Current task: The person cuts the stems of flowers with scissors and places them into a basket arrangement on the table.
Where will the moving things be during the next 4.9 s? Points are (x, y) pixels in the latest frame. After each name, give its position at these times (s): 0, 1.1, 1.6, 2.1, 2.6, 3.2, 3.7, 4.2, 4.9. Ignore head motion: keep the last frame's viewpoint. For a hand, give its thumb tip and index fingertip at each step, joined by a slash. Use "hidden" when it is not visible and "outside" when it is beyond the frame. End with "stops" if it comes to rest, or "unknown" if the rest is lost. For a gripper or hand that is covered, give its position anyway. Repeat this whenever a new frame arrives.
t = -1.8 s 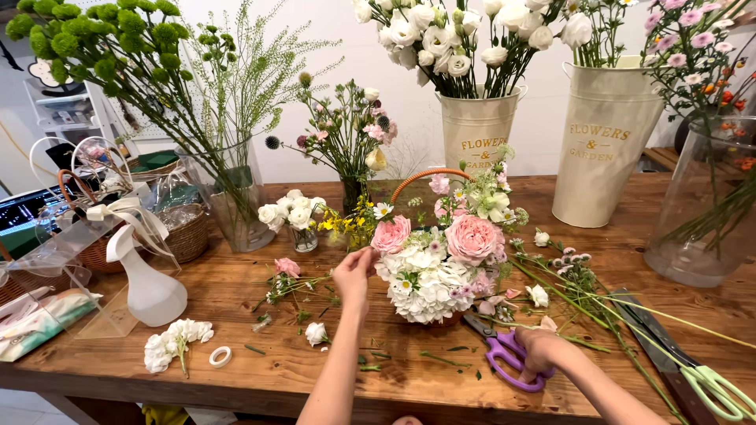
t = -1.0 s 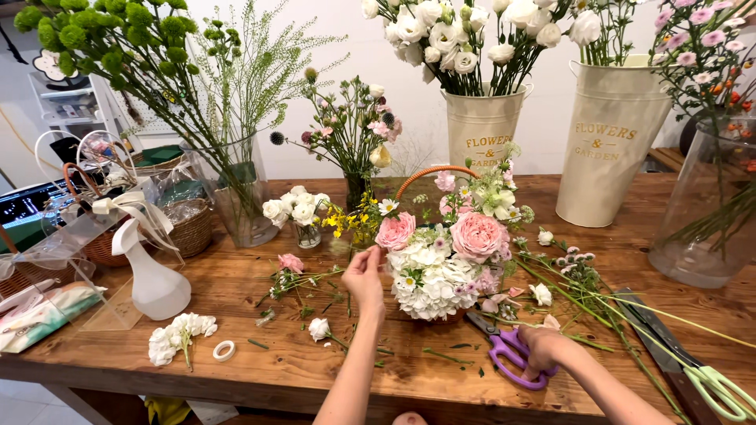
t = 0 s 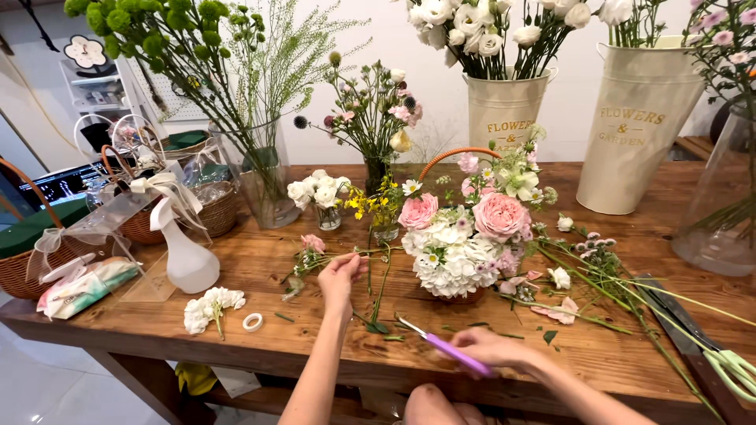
purple scissors: (449, 349) (420, 328) (528, 332) (540, 327) (539, 327) (534, 325) (530, 328) (530, 330) (535, 334)
thin green sprig: (361, 246) (376, 259) (403, 223) (397, 221) (396, 219) (393, 215) (394, 220) (396, 218) hidden
left hand: (359, 258)/(358, 255) (380, 275)/(380, 276) (406, 231)/(406, 232) (400, 229)/(400, 232) (401, 229)/(404, 229) (404, 226)/(410, 221) (409, 245)/(420, 239) (409, 230)/(417, 227) (410, 244)/(418, 241)
right hand: (438, 355)/(449, 363) (408, 310)/(415, 346) (509, 328)/(528, 346) (522, 325)/(518, 318) (524, 324)/(518, 318) (518, 324)/(515, 322) (519, 326)/(537, 340) (522, 328)/(540, 340) (522, 305)/(527, 311)

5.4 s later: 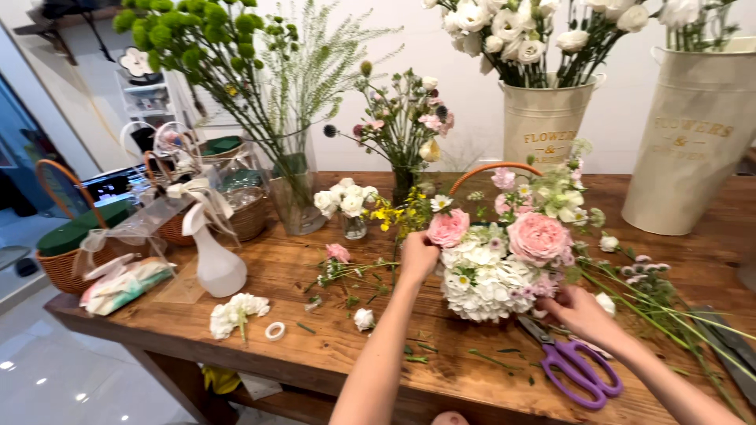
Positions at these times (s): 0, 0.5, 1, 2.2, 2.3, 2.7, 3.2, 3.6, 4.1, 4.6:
left hand: (436, 249)/(445, 243) (434, 255)/(442, 255) (439, 252)/(448, 242) (433, 260)/(434, 258) (434, 258)/(436, 258) (436, 259)/(444, 256) (435, 259)/(433, 259) (436, 265)/(438, 261) (437, 258)/(448, 253) (401, 245)/(412, 229)
right hand: (539, 301)/(542, 307) (538, 303)/(541, 303) (538, 305)/(546, 287) (533, 307)/(541, 311) (535, 306)/(541, 307) (532, 305)/(536, 308) (533, 306)/(537, 308) (532, 307)/(538, 308) (534, 308)/(537, 307) (534, 306)/(545, 288)

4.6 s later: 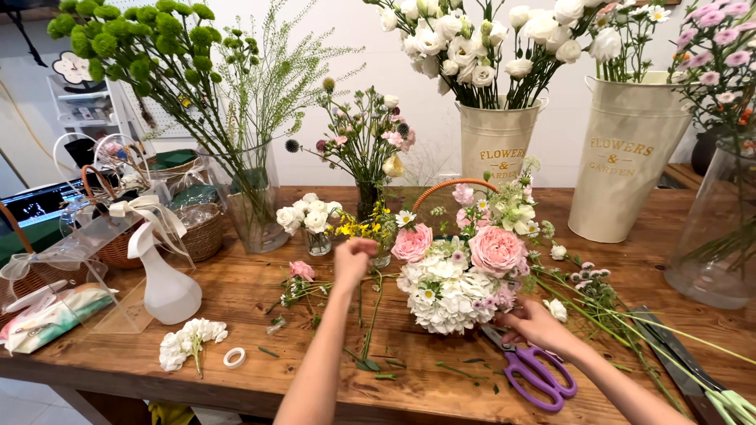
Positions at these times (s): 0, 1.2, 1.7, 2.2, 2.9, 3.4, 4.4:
left hand: (367, 262)/(378, 245) (354, 239)/(360, 230) (374, 283)/(385, 274) (404, 302)/(406, 292) (382, 274)/(390, 275) (360, 269)/(371, 268) (341, 286)/(333, 280)
right hand: (496, 317)/(506, 298) (502, 317)/(515, 291) (494, 340)/(504, 311) (482, 348)/(494, 309) (481, 346)/(496, 309) (487, 351)/(493, 323) (538, 396)/(525, 350)

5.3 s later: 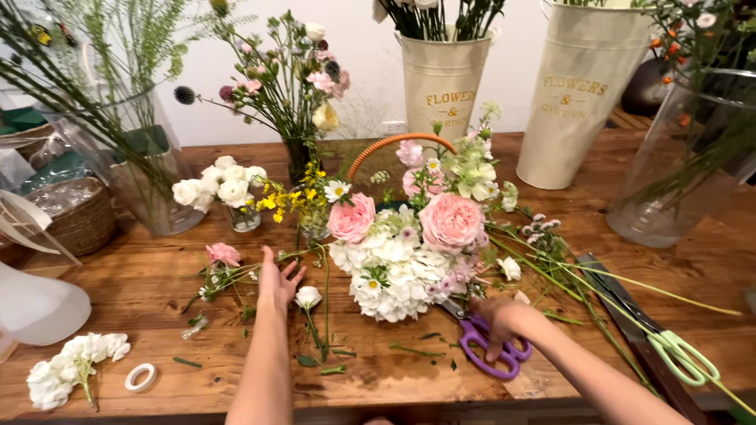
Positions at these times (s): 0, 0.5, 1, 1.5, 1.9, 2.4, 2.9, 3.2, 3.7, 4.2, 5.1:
purple scissors: (483, 336) (483, 346) (481, 349) (496, 363) stops
white lisianthus bloom: (510, 269) (510, 269) (510, 269) (510, 269) (508, 266) (546, 220) (477, 305) (409, 336) (315, 264) (338, 262) (333, 259)
sprig of tiny white flowers: (224, 279) (136, 276) (183, 288) (206, 310) (200, 296) (219, 329) (226, 336) stops
left hand: (266, 246)/(270, 255) (220, 251)/(207, 256) (222, 252)/(227, 261) (259, 281)/(262, 288) (258, 274)/(269, 289) (272, 272)/(269, 269) (416, 380)/(420, 360) (413, 362)/(418, 363) (334, 267)/(333, 264) (347, 275)/(350, 283) (346, 272)/(349, 275)
right hand: (490, 363)/(471, 310) (480, 366)/(473, 315) (471, 347)/(472, 314) (481, 284)/(486, 271) (476, 279)/(483, 275) (522, 235)/(528, 222) (480, 327)/(470, 300) (419, 357)/(406, 345) (452, 343)/(445, 350) (451, 334)/(439, 325) (429, 329)/(453, 290)

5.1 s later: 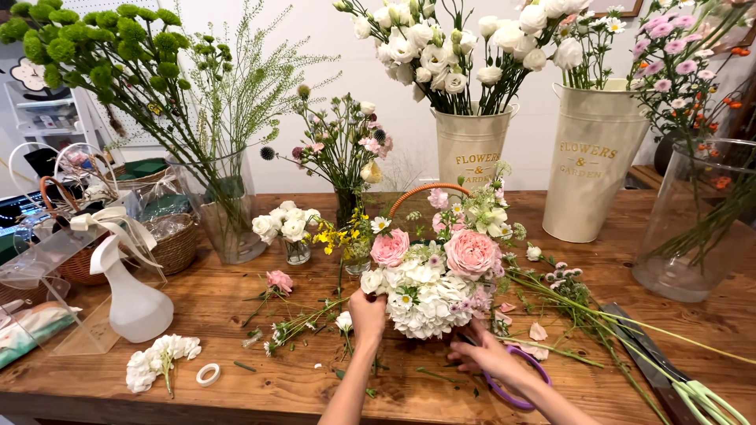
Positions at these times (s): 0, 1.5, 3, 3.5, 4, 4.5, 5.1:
white lisianthus bloom: (373, 281) (373, 289) (362, 290) (372, 295) (403, 307) (386, 290) (409, 294)
left hand: (383, 294)/(385, 296) (384, 300)/(383, 297) (382, 291)/(378, 298) (392, 295)/(385, 287) (411, 297)/(410, 296) (397, 291)/(394, 286) (411, 295)/(405, 285)
right hand: (451, 346)/(474, 318) (448, 351)/(474, 319) (447, 337)/(457, 313) (450, 330)/(469, 309) (407, 361)/(397, 354) (411, 335)/(412, 289) (424, 351)/(412, 344)

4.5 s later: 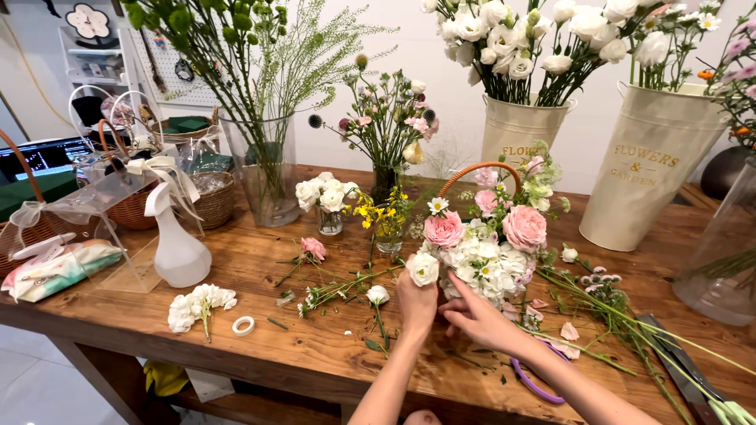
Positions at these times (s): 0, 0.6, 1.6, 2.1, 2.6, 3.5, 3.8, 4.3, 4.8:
basket flower arrangement: (483, 247) (483, 247) (480, 257) stops
white lisianthus bloom: (423, 268) (443, 275) (428, 270) (432, 276) (434, 287) (434, 273) stops
left hand: (434, 270)/(430, 265) (444, 277)/(441, 266) (436, 278)/(433, 267) (443, 274)/(437, 271) (442, 276)/(441, 278) (445, 277)/(441, 270) (437, 275)/(436, 264) (443, 274)/(442, 274) (438, 276)/(440, 272)
right hand: (445, 314)/(450, 270) (457, 331)/(444, 323) (506, 316)/(499, 311) (511, 316)/(503, 311) (516, 312)/(514, 299) (515, 312)/(515, 295) (520, 314)/(519, 298) (516, 314)/(515, 300) (510, 313)/(509, 300)

